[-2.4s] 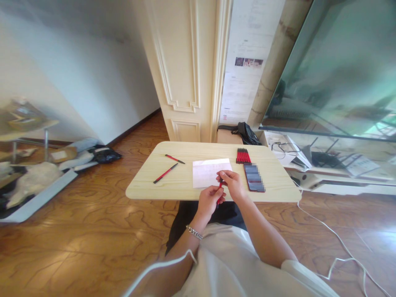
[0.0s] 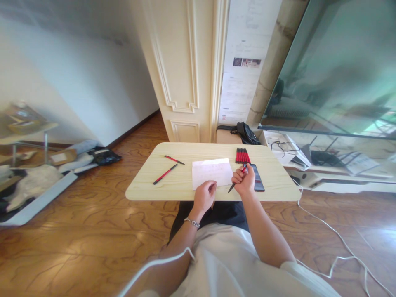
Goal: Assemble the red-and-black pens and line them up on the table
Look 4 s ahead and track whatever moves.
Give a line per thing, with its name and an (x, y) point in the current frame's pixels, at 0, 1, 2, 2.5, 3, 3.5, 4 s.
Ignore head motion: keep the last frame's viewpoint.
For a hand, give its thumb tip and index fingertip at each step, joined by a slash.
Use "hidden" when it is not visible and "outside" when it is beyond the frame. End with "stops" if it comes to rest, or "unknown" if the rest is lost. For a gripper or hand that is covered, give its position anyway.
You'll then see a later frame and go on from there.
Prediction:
red-and-black pen: (238, 178) (237, 172) (233, 174) (232, 174) (244, 168) (247, 173) (237, 174)
left hand: (217, 185)/(218, 184) (221, 188)/(223, 184) (222, 188)/(223, 185) (221, 188)/(222, 185) (220, 189)/(223, 184) (221, 189)/(223, 185) (227, 181)/(226, 176)
right hand: (247, 164)/(243, 171) (232, 168)/(232, 171) (226, 176)/(225, 176) (225, 176)/(225, 177) (237, 166)/(238, 161) (260, 160)/(247, 169) (250, 165)/(240, 165)

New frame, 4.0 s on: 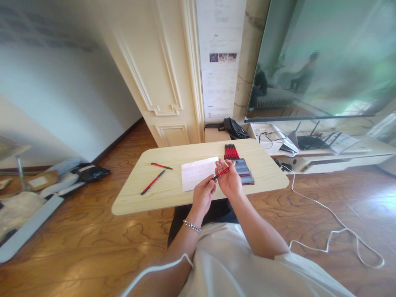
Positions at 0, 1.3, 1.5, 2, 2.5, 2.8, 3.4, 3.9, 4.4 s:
red-and-black pen: (222, 172) (241, 150) (240, 150) (237, 150) stops
red-and-black pen: (153, 181) (153, 181) (153, 181) (153, 181) (153, 181) (152, 184) (160, 184) (207, 175) (206, 182)
left hand: (214, 181)/(213, 175) (218, 183)/(219, 181) (218, 183)/(220, 182) (218, 183)/(219, 182) (175, 184)/(177, 181) (151, 186)/(150, 184) (160, 188)/(160, 188) (209, 182)/(209, 181) (196, 183)/(197, 182)
right hand: (234, 161)/(225, 163) (240, 151)/(242, 151) (240, 152)/(241, 153) (238, 152)/(239, 153) (234, 151)/(235, 151) (213, 174)/(211, 173) (211, 178)/(209, 178) (208, 173)/(207, 170) (205, 179)/(204, 178)

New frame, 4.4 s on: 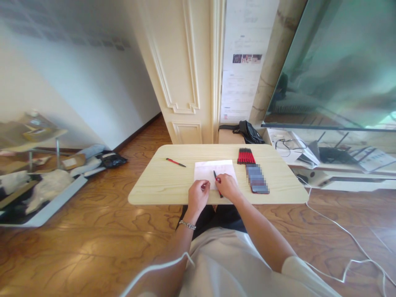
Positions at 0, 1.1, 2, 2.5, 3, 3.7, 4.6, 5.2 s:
red-and-black pen: (218, 184) (219, 185) (217, 184) (217, 187) (218, 194) stops
left hand: (209, 183)/(210, 183) (209, 186)/(210, 187) (215, 182)/(217, 184) (220, 185)/(220, 192) (221, 186)/(222, 190) stops
right hand: (217, 181)/(216, 180) (226, 178)/(226, 180) (217, 173)/(216, 178) (218, 173)/(216, 179) (221, 173)/(218, 177) (219, 176)/(219, 178) stops

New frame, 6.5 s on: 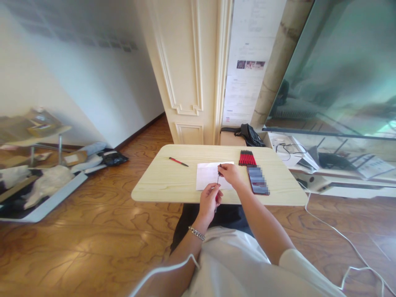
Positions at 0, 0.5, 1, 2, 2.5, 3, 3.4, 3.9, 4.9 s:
right hand: (218, 168)/(218, 169) (212, 174)/(215, 175) (220, 172)/(218, 175) (221, 175)/(220, 179) (223, 174)/(224, 176) (219, 184)/(216, 188) (221, 187)/(218, 193) (224, 177)/(224, 177) (224, 172)/(225, 176)

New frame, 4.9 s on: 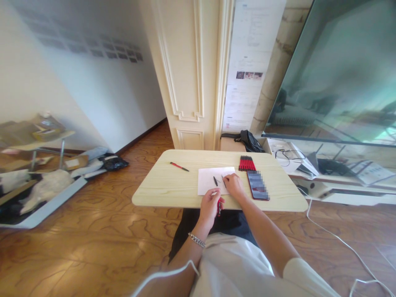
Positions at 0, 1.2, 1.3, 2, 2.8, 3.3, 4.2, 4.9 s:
red-and-black pen: (219, 205) (231, 180) (230, 180) (230, 181) (229, 180) (229, 179) (208, 188) (209, 189)
left hand: (221, 192)/(221, 190) (216, 190)/(216, 188) (216, 190)/(216, 188) (203, 184)/(203, 182) (206, 189)/(207, 187) (207, 188)/(207, 186) (210, 185)/(212, 184) (214, 186)/(216, 186)
right hand: (225, 177)/(225, 181) (230, 180)/(230, 180) (229, 180)/(230, 180) (234, 179)/(233, 182) (229, 179)/(231, 180) stops

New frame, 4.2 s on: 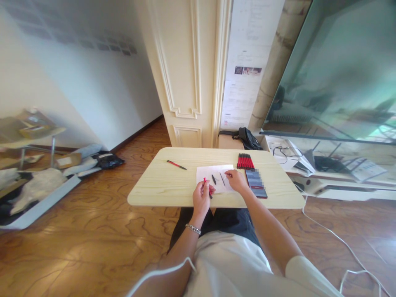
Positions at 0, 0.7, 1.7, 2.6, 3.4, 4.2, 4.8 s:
red-and-black pen: (205, 186) (207, 188) (214, 189) (211, 188) (212, 190) stops
thin pen ink refill: (222, 179) (222, 179) (222, 179) (222, 179) (222, 168) (224, 170) (220, 179)
left hand: (208, 183)/(210, 182) (212, 185)/(214, 185) (219, 188)/(220, 185) (216, 187)/(218, 184) (217, 188)/(218, 185) (219, 190)/(221, 187) (219, 190)/(221, 188)
right hand: (228, 176)/(224, 174) (226, 177)/(225, 179) (220, 180)/(218, 178) (225, 175)/(222, 175) (221, 169)/(220, 167) (225, 169)/(225, 169) (221, 182)/(219, 183)

